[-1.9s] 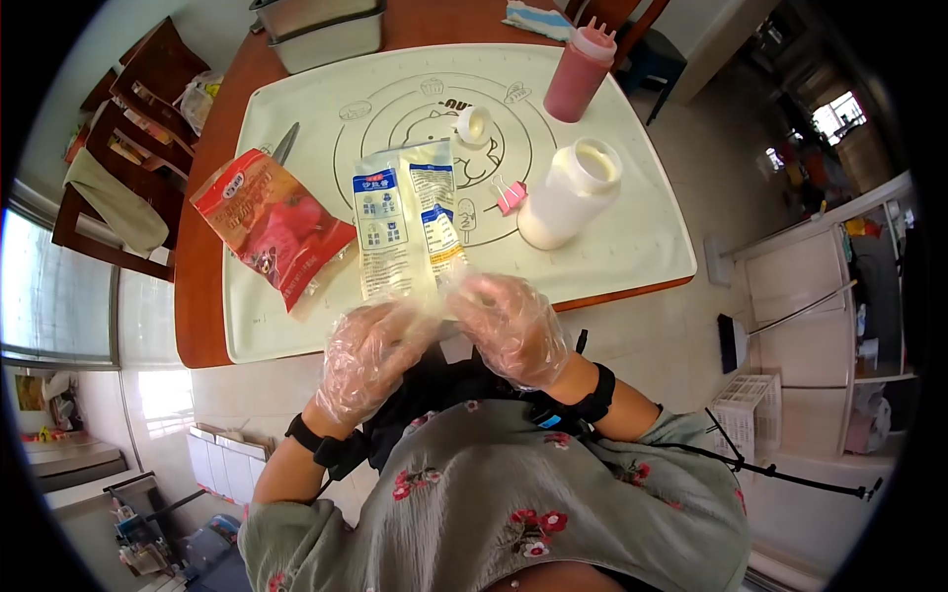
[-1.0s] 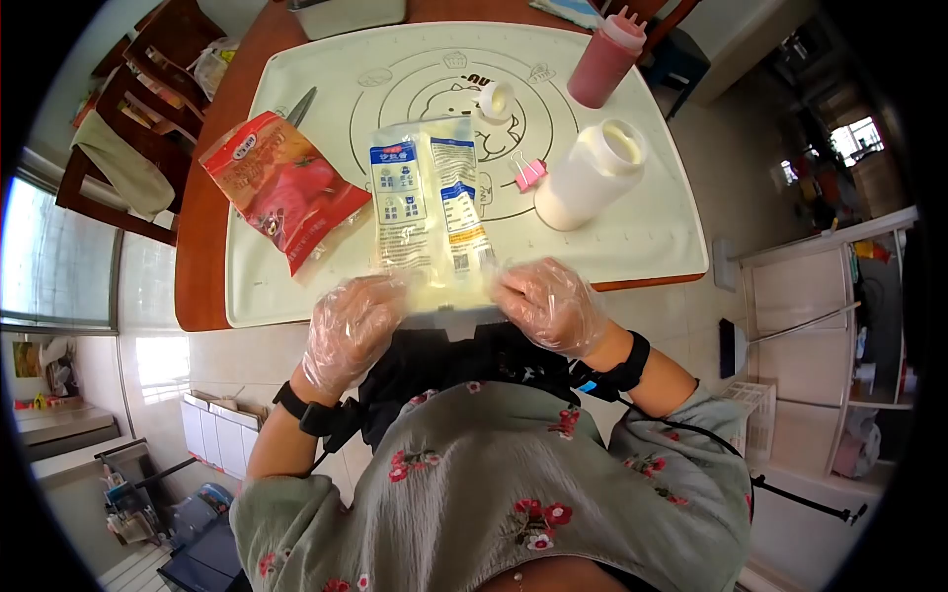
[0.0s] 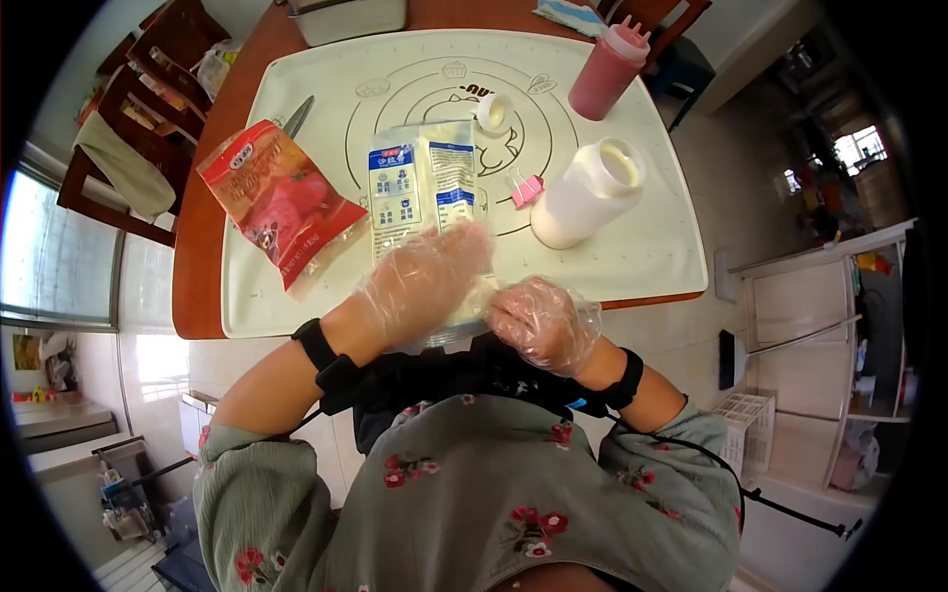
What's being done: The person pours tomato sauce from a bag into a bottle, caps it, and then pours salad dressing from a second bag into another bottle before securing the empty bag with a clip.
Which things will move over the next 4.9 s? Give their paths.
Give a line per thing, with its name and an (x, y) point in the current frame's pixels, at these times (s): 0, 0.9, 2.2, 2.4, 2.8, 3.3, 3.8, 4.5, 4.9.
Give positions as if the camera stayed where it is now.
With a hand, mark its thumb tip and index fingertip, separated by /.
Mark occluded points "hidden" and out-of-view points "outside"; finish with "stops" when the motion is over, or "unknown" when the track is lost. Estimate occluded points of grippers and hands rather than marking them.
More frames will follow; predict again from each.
white and blue salad dressing bag: (425, 215) (437, 216) (451, 243) (454, 236) (450, 230) (444, 236) (443, 241) (455, 253) (438, 224)
left hand: (458, 283)/(484, 245) (429, 316)/(469, 280) (471, 193)/(496, 191) (479, 192)/(496, 197) (477, 193)/(492, 196) (465, 194)/(473, 185) (468, 193)/(482, 176) (475, 181)/(485, 161) (471, 351)/(488, 329)
right hand: (504, 328)/(493, 317) (522, 307)/(516, 300) (510, 321)/(504, 316) (506, 322)/(503, 314) (511, 316)/(505, 305) (504, 322)/(501, 314) (496, 329)/(497, 324) (491, 335)/(493, 332) (512, 352)/(501, 326)

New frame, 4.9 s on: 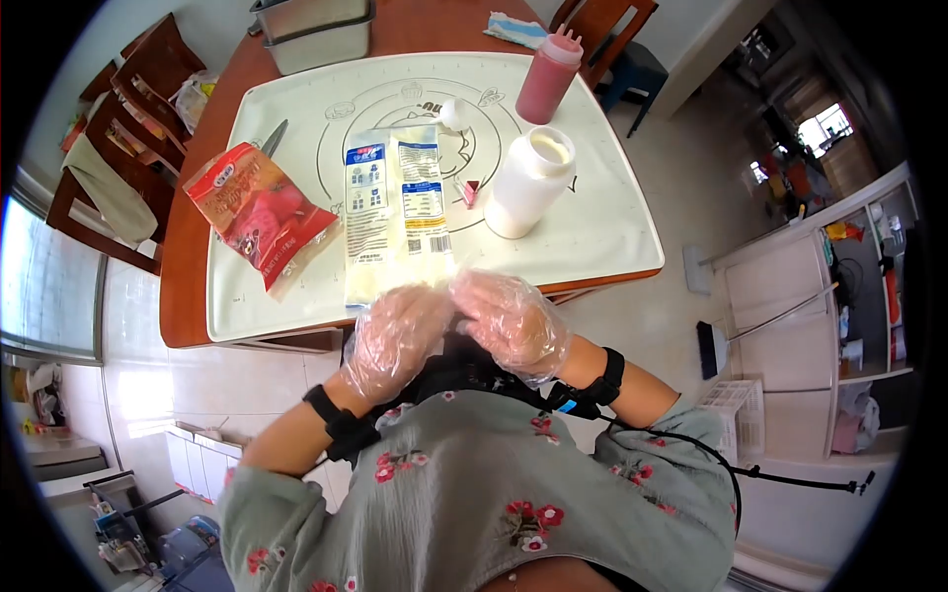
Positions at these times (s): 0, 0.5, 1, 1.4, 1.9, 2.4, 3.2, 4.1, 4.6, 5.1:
white and blue salad dressing bag: (397, 216) (392, 211) (388, 217) (390, 217) (383, 209) (381, 214) (377, 215) (375, 214) (372, 212) (373, 203)
left hand: (435, 332)/(449, 307) (421, 329)/(443, 300) (416, 330)/(440, 303) (383, 328)/(398, 303) (373, 321)/(389, 299) (369, 324)/(384, 306) (353, 335)/(354, 325) (347, 332)/(356, 318) stops
right hand: (472, 326)/(458, 300) (448, 291)/(439, 264) (440, 262)/(434, 233) (487, 319)/(488, 279) (422, 332)/(412, 290) (425, 269)/(409, 250) (375, 332)/(360, 317) (360, 287)/(343, 266) (385, 311)/(364, 299) (395, 297)/(388, 288)

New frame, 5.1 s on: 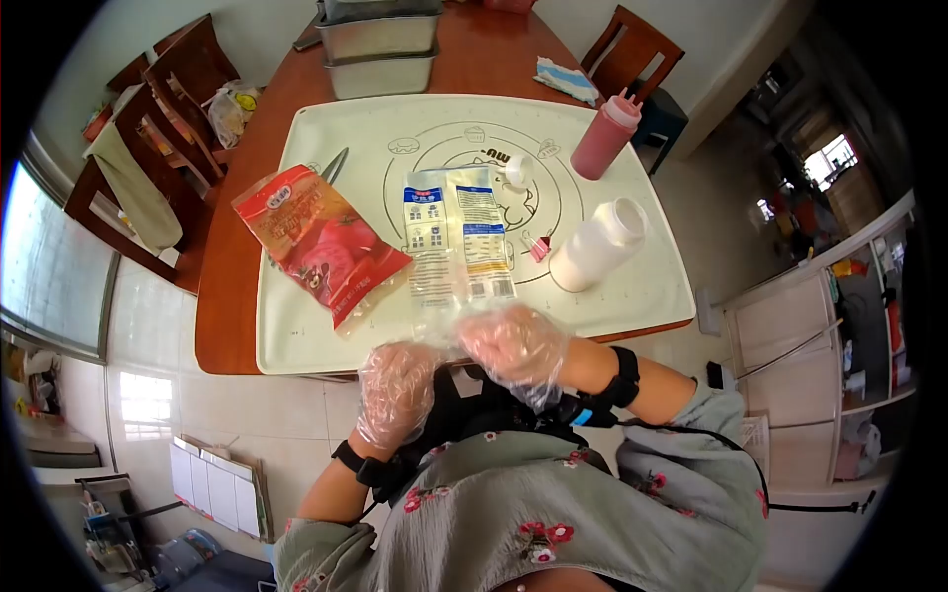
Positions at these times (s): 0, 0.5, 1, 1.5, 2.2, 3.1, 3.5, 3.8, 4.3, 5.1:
white and blue salad dressing bag: (458, 252) (454, 261) (453, 256) (455, 238) (454, 246) (650, 292) (714, 294) (691, 292) (691, 277) (692, 278)
left hand: (425, 370)/(440, 358) (427, 370)/(441, 359) (421, 369)/(439, 358) (424, 369)/(438, 358) (453, 268)/(414, 231) (616, 321)/(618, 287) (704, 333)/(692, 280) (697, 312)/(695, 301) (696, 316)/(698, 293) (706, 325)/(708, 287)
right hand: (476, 345)/(466, 336) (461, 251)/(462, 246) (471, 242)/(473, 235) (440, 275)/(437, 263) (464, 194)/(468, 195) (737, 280)/(698, 257) (753, 319)/(708, 267) (713, 292)/(688, 239) (681, 284)/(670, 251) (673, 264)/(665, 254)

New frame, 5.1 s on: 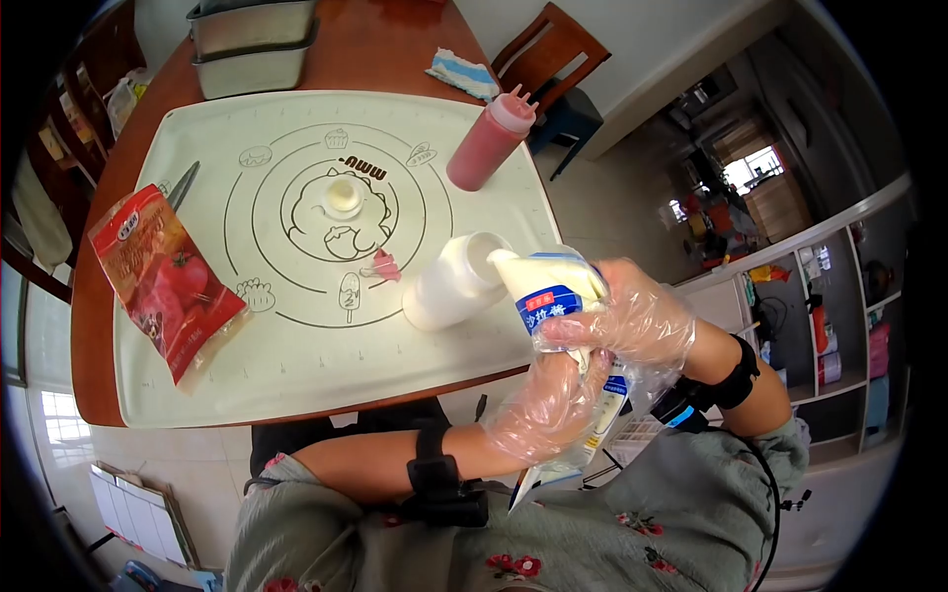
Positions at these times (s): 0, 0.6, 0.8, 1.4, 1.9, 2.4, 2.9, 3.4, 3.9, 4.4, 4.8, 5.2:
white and blue salad dressing bag: (575, 337) (575, 336) (576, 336) (575, 330) (589, 345) (582, 322) (581, 321) (581, 320) (576, 317) (574, 318) (575, 324) (577, 329)
left hand: (592, 389)/(599, 341) (600, 372)/(607, 357) (590, 385)/(605, 350) (609, 376)/(605, 341) (592, 313)/(607, 338) (592, 311)/(609, 328) (586, 359)/(593, 328) (572, 363)/(583, 327) (582, 349)/(590, 330) (571, 354)/(588, 308) (585, 346)/(588, 325) (597, 330)/(596, 340)
right hand: (541, 334)/(537, 309) (543, 319)/(539, 302) (544, 318)/(544, 303) (533, 307)/(535, 304) (548, 233)/(534, 294) (519, 283)/(542, 303) (528, 318)/(527, 304) (525, 304)/(526, 297) (523, 295)/(531, 287) (513, 317)/(516, 304) (516, 300)/(522, 305) (511, 291)/(533, 296)

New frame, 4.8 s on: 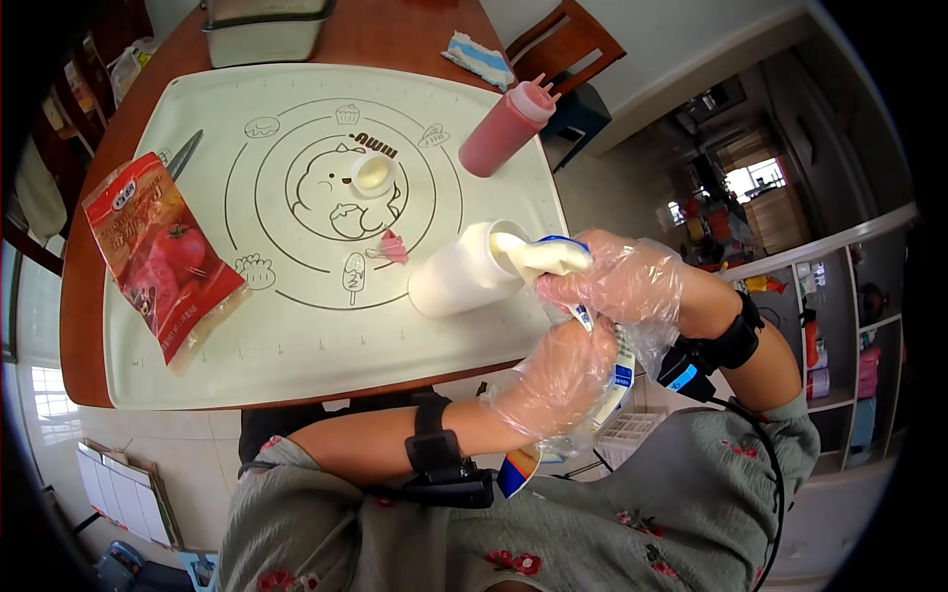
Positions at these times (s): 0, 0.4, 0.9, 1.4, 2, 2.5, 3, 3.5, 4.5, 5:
white and blue salad dressing bag: (590, 321) (591, 326) (591, 330) (587, 335) (576, 332) (582, 339) (585, 347) (590, 351) (583, 352) (518, 427)
left hand: (597, 343)/(600, 323) (613, 329)/(608, 338) (619, 342)/(607, 363) (619, 345)/(609, 372) (609, 348)/(596, 372) (610, 353)/(598, 372) (611, 359)/(607, 370) (616, 368)/(611, 381) (586, 393)/(584, 370) (463, 430)/(455, 389)
right hand: (534, 292)/(537, 298) (529, 283)/(547, 289) (522, 266)/(554, 271) (523, 268)/(558, 280) (521, 247)/(526, 275) (535, 260)/(534, 293) (546, 274)/(536, 278) (549, 279)/(536, 296) (571, 274)/(560, 283) (562, 364)/(551, 341)

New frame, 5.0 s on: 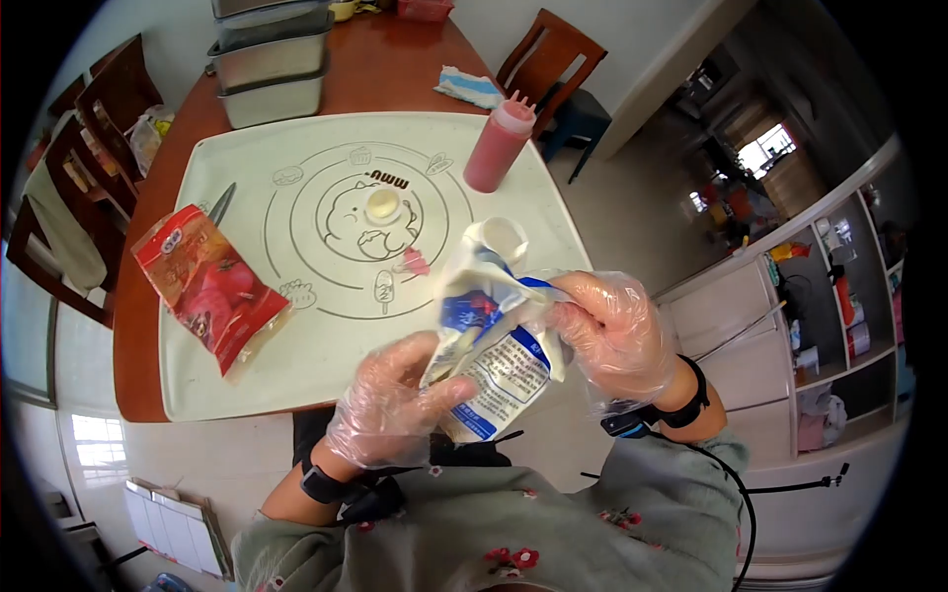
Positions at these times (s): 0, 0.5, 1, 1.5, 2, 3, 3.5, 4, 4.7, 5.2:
white and blue salad dressing bag: (495, 348) (309, 423) (294, 410) (307, 352) (295, 323) (333, 320) (333, 320) (333, 320) (333, 320) (303, 311)
pink binder clip: (416, 262) (416, 262) (416, 262) (416, 262) (404, 281) (367, 341) (358, 380) (360, 383) (350, 358) (345, 334)
left hand: (472, 385)/(467, 357) (289, 427)/(297, 424) (260, 417)/(260, 393) (272, 373)/(270, 329) (263, 333)/(265, 286) (355, 374)/(342, 317) (340, 380)/(337, 352) (348, 393)/(340, 371) (306, 402)/(282, 370) (334, 350)/(310, 336)
right hand: (539, 309)/(529, 294) (379, 344)/(388, 339) (369, 342)/(370, 343) (362, 331)/(369, 321) (396, 281)/(398, 271) (381, 337)/(383, 318) (367, 397)/(354, 376) (367, 383)/(373, 377) (358, 364)/(357, 349) (355, 343)/(345, 334)

